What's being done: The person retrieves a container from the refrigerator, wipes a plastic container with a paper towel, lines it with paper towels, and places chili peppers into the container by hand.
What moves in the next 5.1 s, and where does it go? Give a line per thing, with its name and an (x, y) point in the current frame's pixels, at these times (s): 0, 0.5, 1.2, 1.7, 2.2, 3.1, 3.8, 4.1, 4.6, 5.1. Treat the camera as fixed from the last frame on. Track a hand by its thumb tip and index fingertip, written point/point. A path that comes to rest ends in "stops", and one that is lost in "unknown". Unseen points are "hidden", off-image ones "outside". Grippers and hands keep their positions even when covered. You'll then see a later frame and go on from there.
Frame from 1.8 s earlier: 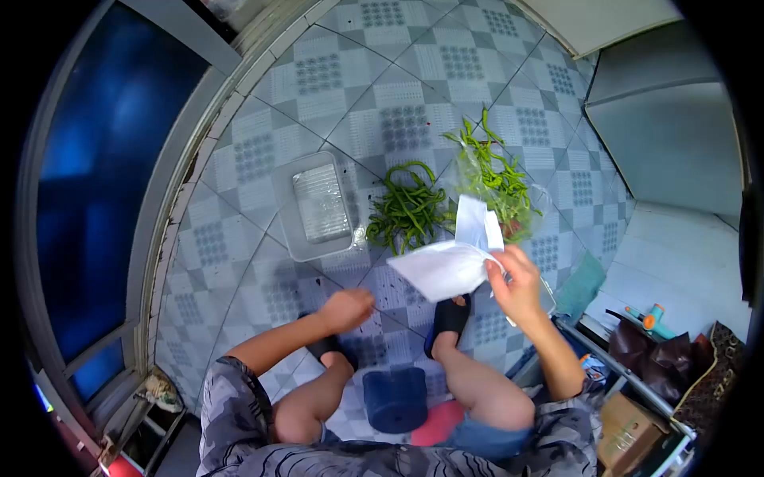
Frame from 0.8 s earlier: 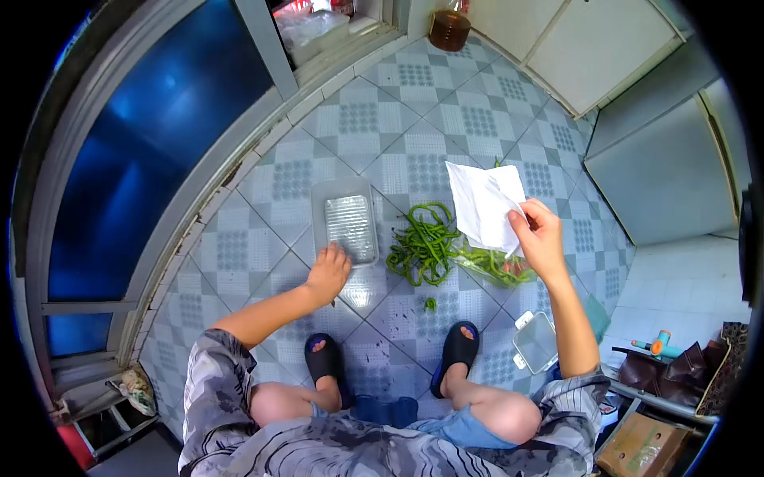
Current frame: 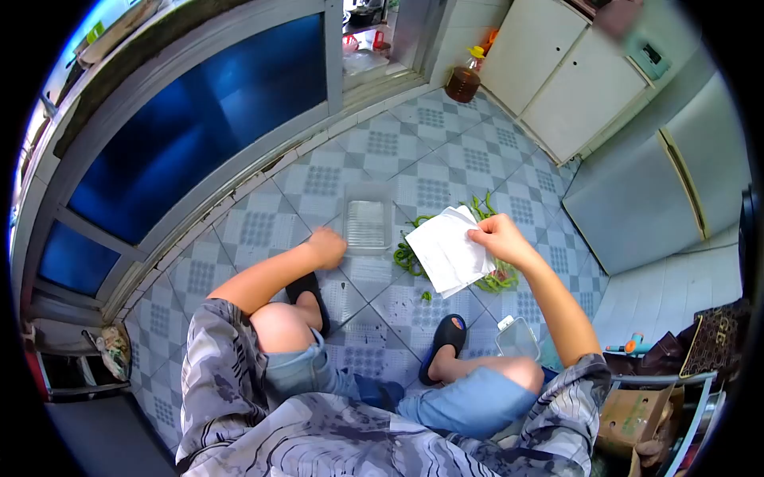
clear plastic container: (368, 219) (367, 216) (464, 172) (506, 204) (489, 230) (452, 243) (482, 238) (487, 271) (503, 233) (505, 221)
white paper towel: (450, 249) (452, 241) (536, 277) (554, 288) (565, 257) (667, 367) outside (603, 450) (503, 216) (516, 197)
white paper towel: (454, 252) (450, 237) (540, 277) (563, 295) (571, 261) (677, 386) outside hidden hidden hidden
left hand: (336, 261)/(335, 252) (364, 253)/(368, 248) (410, 252)/(421, 237) (435, 300)/(452, 286) (475, 316)/(505, 269) (437, 224)/(448, 216) (475, 231)/(487, 223) (471, 255)/(461, 257) (470, 252)/(454, 264) (478, 243)/(464, 253)
right hand: (469, 237)/(472, 241) (467, 244)/(470, 250) (560, 284)/(553, 288) (581, 268)/(567, 277) (551, 261)/(559, 279) (683, 392)/(674, 392) outside (626, 457)/(623, 450) (500, 193)/(504, 189) (485, 172)/(501, 167)

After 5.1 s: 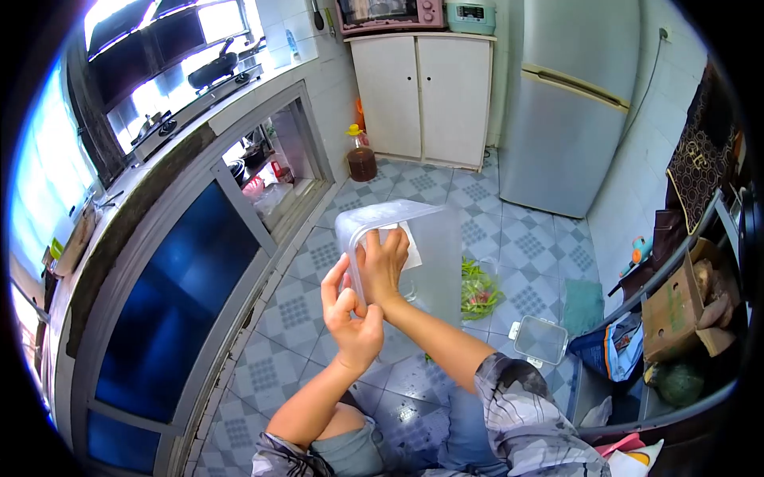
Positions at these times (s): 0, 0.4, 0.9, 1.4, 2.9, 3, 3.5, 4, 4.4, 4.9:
clear plastic container: (401, 268) (409, 274) (403, 278) (388, 284) (387, 263) (391, 266) (348, 262) (355, 277) (386, 267) (393, 275)
white paper towel: (396, 246) (411, 251) (362, 269) (386, 241) (360, 292) (355, 300) (341, 302) (363, 283) (377, 272) (343, 306)
left hand: (367, 303)/(357, 317) (373, 307)/(363, 318) (361, 308)/(350, 322) (352, 304)/(343, 318) (353, 321)/(345, 334) (351, 321)/(343, 334) (321, 307)/(316, 319) (322, 304)/(315, 320) (345, 314)/(340, 325) (350, 314)/(344, 325)
right hand: (360, 245)/(370, 232) (361, 252)/(362, 230) (356, 274)/(354, 268) (375, 257)/(373, 246) (356, 305)/(355, 298) (341, 313)/(340, 308) (342, 309)/(334, 300) (366, 286)/(357, 269) (368, 299)/(372, 286) (353, 323)/(348, 317)

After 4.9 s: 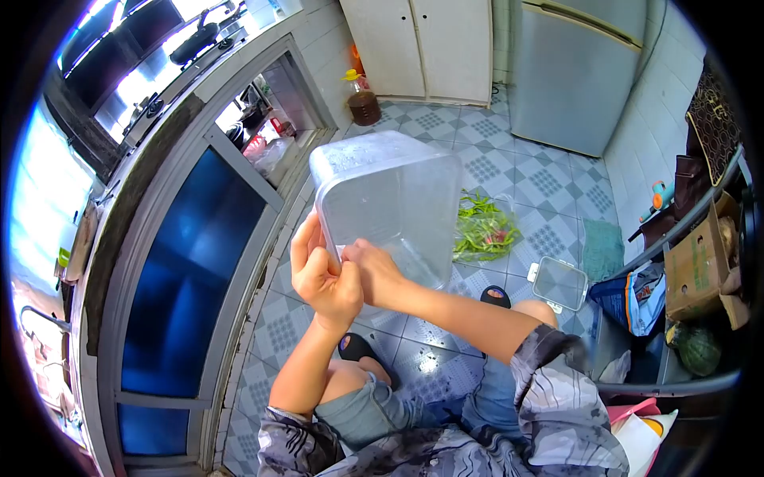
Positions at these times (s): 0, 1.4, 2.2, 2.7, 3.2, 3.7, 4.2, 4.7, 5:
clear plastic container: (387, 212) (392, 241) (391, 238) (391, 240) (371, 231) (372, 231) (366, 219) (364, 233) (322, 229)
white paper towel: (343, 252) (369, 185) (364, 261) (380, 214) (348, 266) (378, 196) (408, 166) (444, 133) (424, 132)
left hand: (342, 260)/(336, 273) (349, 261)/(341, 266) (346, 260)/(338, 268) (351, 261)/(341, 268) (330, 261)/(323, 271) (330, 253)/(323, 266) (327, 249)/(322, 258) (311, 252)/(320, 230) (319, 250)/(326, 227)
right hand: (355, 270)/(350, 263) (369, 227)/(362, 199) (376, 284)/(367, 271) (391, 241)/(389, 220) (362, 279)/(356, 269) (382, 239)/(379, 226) (401, 274)/(400, 271) (449, 130)/(443, 136) (419, 143)/(420, 144)

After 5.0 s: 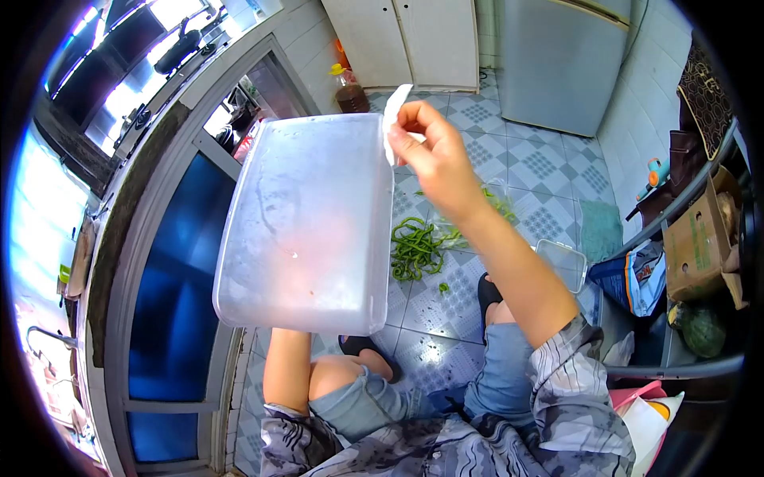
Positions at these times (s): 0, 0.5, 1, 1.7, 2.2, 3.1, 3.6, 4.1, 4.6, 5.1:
clear plastic container: (308, 224) (269, 219) (278, 216) (271, 221) (270, 210) (286, 213) (294, 214) (306, 216) (353, 228) (323, 229)
white paper towel: (393, 119) (324, 283) (349, 249) (386, 183) (341, 222) (362, 242) (388, 212) (356, 254) (381, 178) (404, 186)
left hand: (306, 246)/(311, 222) (276, 245)/(278, 221) (281, 244)/(284, 220) (278, 244)/(278, 220) (289, 242)/(289, 216) (284, 234)/(282, 208) (280, 235)/(279, 209) (290, 239)/(295, 212) (306, 247)/(314, 219) (315, 248)/(323, 221)
right hand: (389, 131)/(391, 131) (330, 306)/(328, 297) (327, 288)/(328, 264) (375, 195)/(381, 186) (347, 238)/(345, 224) (365, 243)/(351, 232) (389, 220)/(384, 209) (371, 276)/(363, 265) (395, 184)/(394, 180) (398, 179)/(398, 180)

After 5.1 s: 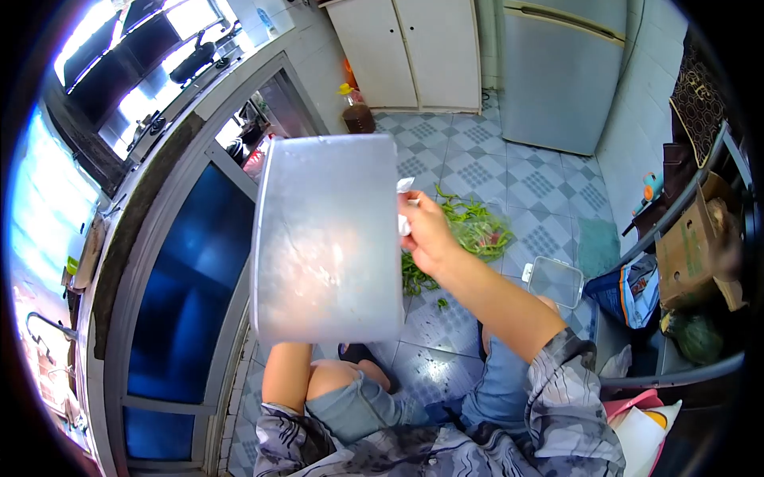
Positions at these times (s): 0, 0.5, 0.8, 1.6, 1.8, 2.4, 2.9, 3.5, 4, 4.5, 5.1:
clear plastic container: (327, 238) (325, 234) (335, 242) (420, 240) (411, 241) (411, 247) (412, 249) (416, 256) (400, 243) (388, 264) (391, 267)
white paper towel: (405, 204) (403, 302) (403, 340) stops
white paper towel: (640, 438) (640, 438) (640, 438) (640, 438) (640, 438) (640, 438) (637, 444) (640, 425) (431, 274) (394, 258) (392, 272)
left hand: (319, 255)/(327, 232) (291, 260)/(296, 246) (298, 260)/(299, 259) (376, 236)/(376, 238) (366, 241)/(366, 242) (367, 243)/(367, 244) (368, 244)/(367, 246) (375, 251)/(378, 249) (364, 254)/(364, 239) (353, 265)/(353, 266) (353, 266)/(356, 264)
right hand: (395, 194)/(396, 196) (395, 291)/(394, 291) (432, 340)/(432, 330) outside outside outside (596, 474)/(603, 463) (656, 423)/(658, 416) (441, 220)/(427, 215) (402, 246)/(405, 245) (404, 249)/(411, 243)

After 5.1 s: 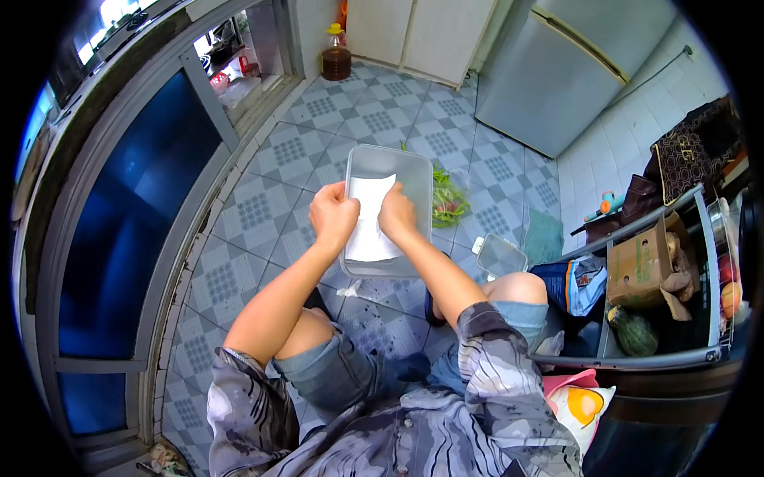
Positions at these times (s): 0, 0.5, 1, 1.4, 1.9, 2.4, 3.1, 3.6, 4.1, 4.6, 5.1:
clear plastic container: (388, 211) (385, 227) (353, 243) (356, 237) (361, 238) (361, 239) (356, 244) (356, 245) (363, 253) (365, 250) (363, 241)
white paper towel: (372, 218) (374, 233) (360, 236) (349, 238) (353, 241) (354, 241) (346, 253) (344, 248) (359, 251) (357, 256) (364, 240)
left hand: (347, 203)/(348, 202) (347, 215)/(344, 220) (319, 234)/(319, 222) (318, 232)/(321, 216) (325, 234)/(327, 219) (327, 234)/(329, 217) (323, 236)/(320, 240) (321, 235)/(321, 237) (330, 237)/(335, 228) (330, 239)/(329, 242) (326, 236)/(330, 234)
right hand: (392, 197)/(397, 193) (356, 262)/(356, 220) unknown

